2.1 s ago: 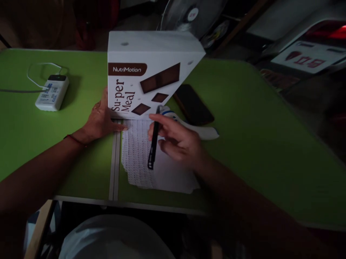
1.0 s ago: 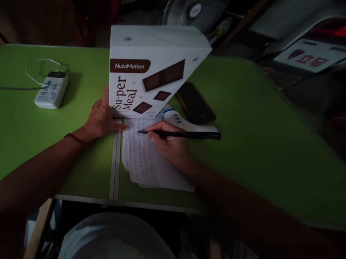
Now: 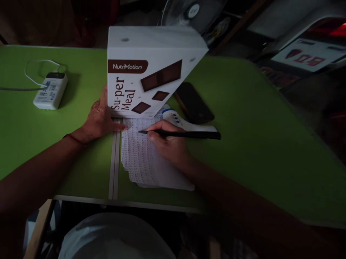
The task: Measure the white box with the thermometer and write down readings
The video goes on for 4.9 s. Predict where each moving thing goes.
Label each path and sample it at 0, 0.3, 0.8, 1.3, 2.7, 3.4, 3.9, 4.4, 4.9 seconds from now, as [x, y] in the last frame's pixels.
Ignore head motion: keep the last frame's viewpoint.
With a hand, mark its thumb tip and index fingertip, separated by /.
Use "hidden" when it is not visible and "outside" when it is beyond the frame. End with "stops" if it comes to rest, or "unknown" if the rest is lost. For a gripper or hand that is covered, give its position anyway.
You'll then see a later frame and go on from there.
right hand: [148, 133]/[148, 134] [148, 133]/[149, 135] [146, 134]/[147, 136] [148, 134]/[148, 137] [148, 135]/[149, 138] stops

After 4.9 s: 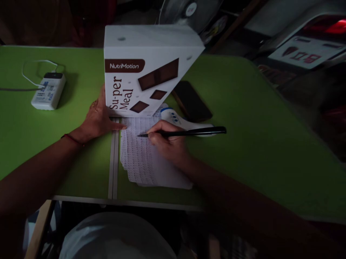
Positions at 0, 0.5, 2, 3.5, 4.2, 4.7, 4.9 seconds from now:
white NutriMotion Super Meal box: [145, 74] [145, 74] [144, 75] [153, 85] [154, 87] stops
black pen: [182, 133] [183, 132] [157, 153] [147, 160] stops
white and blue infrared thermometer: [182, 123] [182, 123] [182, 123] [172, 113] stops
left hand: [127, 131]/[116, 85] [127, 131]/[115, 84] [127, 115]/[112, 85] [136, 115]/[128, 105] [136, 119]/[127, 104] stops
right hand: [148, 136]/[149, 139] [147, 135]/[151, 140] [141, 140]/[133, 142] [158, 123]/[154, 122] [158, 121]/[149, 124] [162, 122]/[150, 127] [162, 123]/[151, 127]

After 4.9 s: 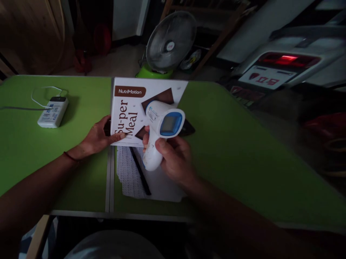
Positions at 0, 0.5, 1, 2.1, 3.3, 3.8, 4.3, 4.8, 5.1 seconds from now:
white NutriMotion Super Meal box: [144, 109] [144, 110] [144, 110] [143, 110] [142, 111] [141, 111] [142, 111] [140, 106] [131, 99]
white and blue infrared thermometer: [160, 132] [159, 132] [158, 131] [156, 132] [156, 132] [152, 134] [151, 135] [151, 133] [160, 138]
left hand: [130, 137]/[122, 121] [129, 137]/[121, 121] [129, 137]/[122, 120] [130, 137]/[121, 120] [129, 138]/[121, 120] [129, 138]/[123, 121] [129, 139]/[123, 121] [124, 130]/[115, 117] [118, 122]/[109, 107]
right hand: [150, 139]/[143, 142] [150, 140]/[142, 140] [150, 141]/[143, 138] [143, 144]/[141, 137] [146, 146]/[140, 140] [145, 147]/[137, 142] [143, 148]/[137, 144] [142, 150]/[141, 136] [161, 146]/[157, 137]

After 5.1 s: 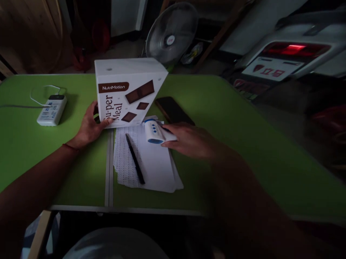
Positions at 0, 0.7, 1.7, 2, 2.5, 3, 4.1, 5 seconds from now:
black pen: [135, 158] [140, 155] [165, 138] [161, 139] [162, 138] [162, 139] [161, 141] [169, 141]
white and blue infrared thermometer: [159, 134] [168, 132] stops
left hand: [116, 119]/[108, 104] [116, 133]/[104, 115] [126, 143]/[103, 112] stops
right hand: [161, 142]/[157, 133] [133, 151]/[128, 144] [140, 138]/[138, 138] [137, 139]/[135, 139] [138, 138]/[137, 139] [139, 138]/[138, 139] [139, 140]/[138, 142] [142, 140]/[141, 143]

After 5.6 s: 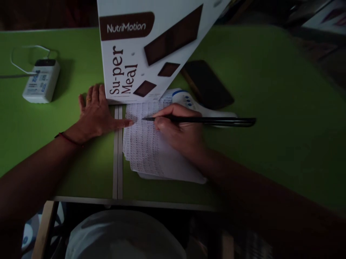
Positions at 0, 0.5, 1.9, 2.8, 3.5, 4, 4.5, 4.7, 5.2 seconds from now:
white NutriMotion Super Meal box: [150, 42] [150, 42] [150, 42] [150, 42] [150, 42] [150, 42] [150, 42] [148, 38] [146, 36]
black pen: [198, 120] [198, 119] [198, 122] [198, 123] [205, 121] [207, 121] [170, 146] [172, 157] [172, 157]
white and blue infrared thermometer: [198, 109] [198, 109] [198, 109] [198, 109] [198, 109] [198, 109] [198, 109] [198, 109] [204, 94]
left hand: [134, 123]/[107, 85] [134, 123]/[106, 84] [134, 123]/[106, 84] [133, 123]/[107, 84] [133, 123]/[108, 84] [134, 124]/[108, 83] [134, 111]/[106, 74] [136, 91]/[117, 63] [127, 81]/[112, 76]
right hand: [152, 117]/[153, 121] [152, 118]/[153, 123] [152, 120]/[153, 125] [154, 120]/[153, 124] [155, 119]/[156, 125] [154, 119]/[156, 126] [150, 128]/[135, 129] [173, 120]/[148, 116] [192, 113]/[199, 95]

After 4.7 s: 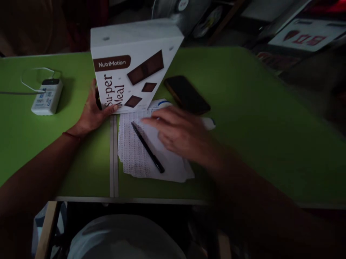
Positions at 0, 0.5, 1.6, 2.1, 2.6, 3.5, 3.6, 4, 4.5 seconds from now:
white NutriMotion Super Meal box: [132, 70] [130, 71] [141, 85] stops
white and blue infrared thermometer: [172, 106] [183, 105] [160, 108] [159, 107] [159, 107] [159, 109] stops
left hand: [128, 105]/[113, 81] [120, 97]/[109, 92] [128, 117]/[121, 102] [127, 117]/[121, 103] [129, 119]/[120, 103] stops
right hand: [162, 126]/[140, 124] [179, 120]/[182, 105] [148, 119]/[143, 120] [147, 118]/[138, 119] [147, 120]/[138, 120] stops

